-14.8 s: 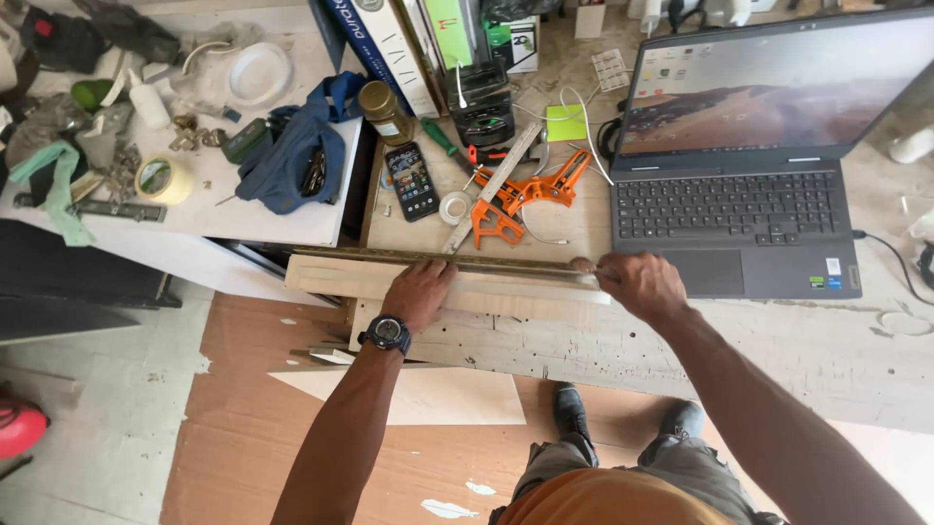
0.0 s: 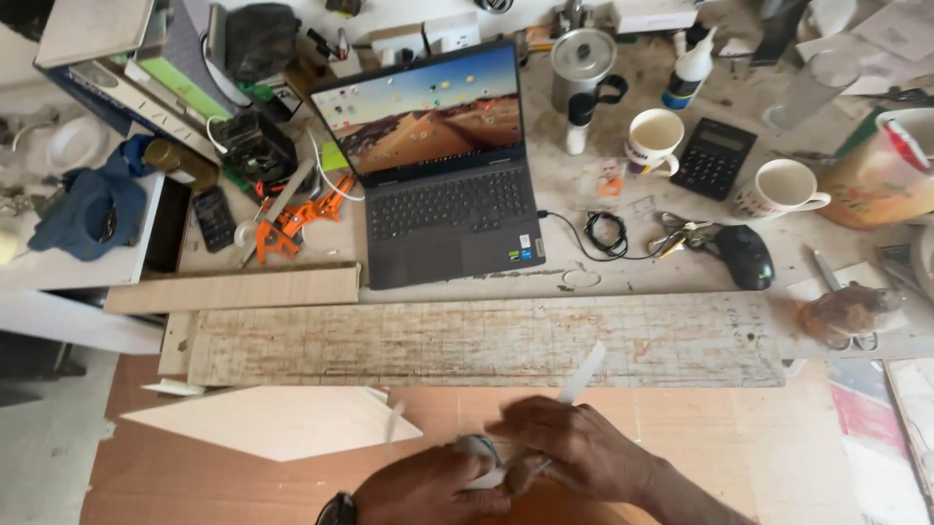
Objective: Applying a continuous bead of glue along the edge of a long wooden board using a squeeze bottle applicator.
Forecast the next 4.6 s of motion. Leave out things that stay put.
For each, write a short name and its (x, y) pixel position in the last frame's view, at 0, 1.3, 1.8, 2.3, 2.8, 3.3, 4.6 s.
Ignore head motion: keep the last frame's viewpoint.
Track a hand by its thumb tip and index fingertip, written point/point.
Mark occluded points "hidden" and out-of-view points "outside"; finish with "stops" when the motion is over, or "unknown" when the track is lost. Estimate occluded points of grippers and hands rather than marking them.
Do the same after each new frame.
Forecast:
long thin edge banding strip: (578, 379) hidden hidden hidden (609, 491) (501, 378) (543, 352)
small glue spreading brush: hidden hidden hidden hidden (645, 460) (598, 353) (611, 312)
left hand: (497, 506)/(479, 502) (528, 384)/(530, 339) (706, 371)/(713, 310) (615, 377)/(635, 341) (352, 437)/(366, 413) (393, 377)/(391, 378) (388, 379)/(392, 357)

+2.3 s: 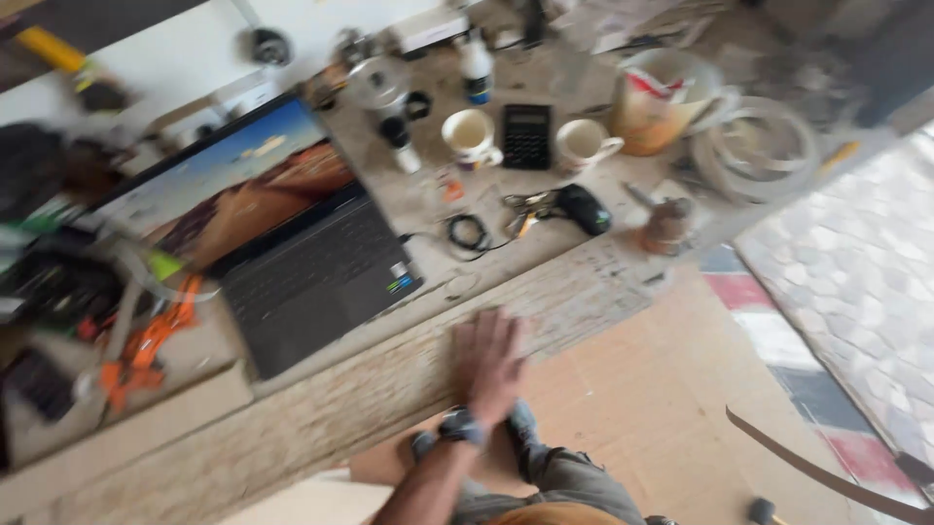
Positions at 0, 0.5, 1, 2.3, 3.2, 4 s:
long thin edge banding strip: hidden (558, 473) (419, 419) (451, 375) (445, 376) (371, 405)
amber glue squeeze bottle: (665, 227) (665, 227) (665, 227) (665, 227) hidden (342, 407)
small glue spreading brush: hidden (576, 427) (497, 353) (499, 308) stops
left hand: (521, 367)/(523, 328) outside/(299, 522) (311, 472)/(311, 474) (311, 474)/(307, 449) (304, 482)/(300, 467) (303, 497)/(285, 489)

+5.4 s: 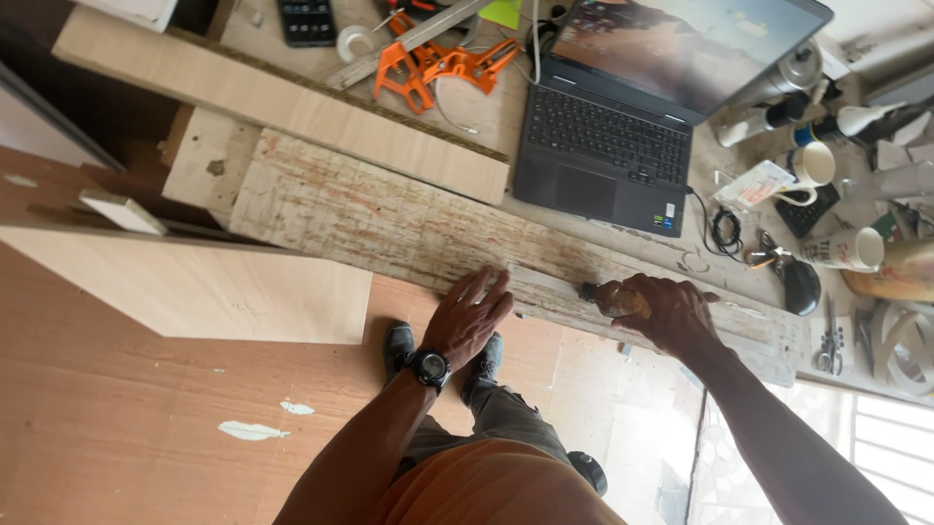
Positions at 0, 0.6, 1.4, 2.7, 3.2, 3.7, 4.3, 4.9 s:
long thin edge banding strip: (635, 305) (627, 307) (648, 311) (663, 314) (690, 318) (675, 315) (661, 311) (658, 308)
amber glue squeeze bottle: (623, 299) (677, 328) (751, 358) (846, 387) (829, 351) (808, 346) stops
small glue spreading brush: (724, 302) (724, 302) (724, 302) (724, 302) (724, 302) (725, 287) (566, 305) (540, 283)
left hand: (494, 309)/(505, 297) (491, 308)/(507, 296) (507, 312)/(517, 294) (508, 313)/(514, 294) (531, 311)/(525, 298) (524, 309)/(522, 296) (489, 300)/(496, 291) (489, 296)/(499, 288)
right hand: (615, 325)/(628, 290) (680, 348)/(695, 321) (759, 375)/(782, 354) (856, 388)/(879, 382) (871, 348)/(887, 348) (733, 298)/(738, 286) (578, 339)/(578, 318) (554, 319)/(545, 303)

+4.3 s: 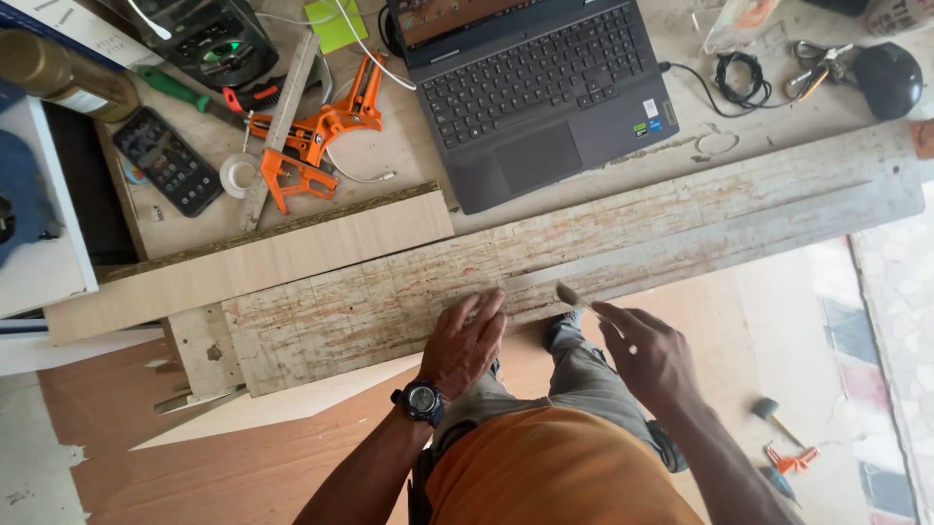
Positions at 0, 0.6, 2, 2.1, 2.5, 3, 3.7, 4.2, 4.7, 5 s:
small glue spreading brush: (575, 298) (537, 290) (546, 289) (542, 292) (525, 292) (524, 291) (567, 290) (550, 292) (579, 279) (595, 280)
right hand: (605, 327)/(593, 307) (568, 322)/(552, 307) (577, 319)/(558, 301) (575, 319)/(556, 302) (560, 320)/(542, 305) (562, 315)/(544, 304) (588, 320)/(576, 304) (583, 320)/(572, 303) (596, 321)/(587, 303) (606, 318)/(597, 302)

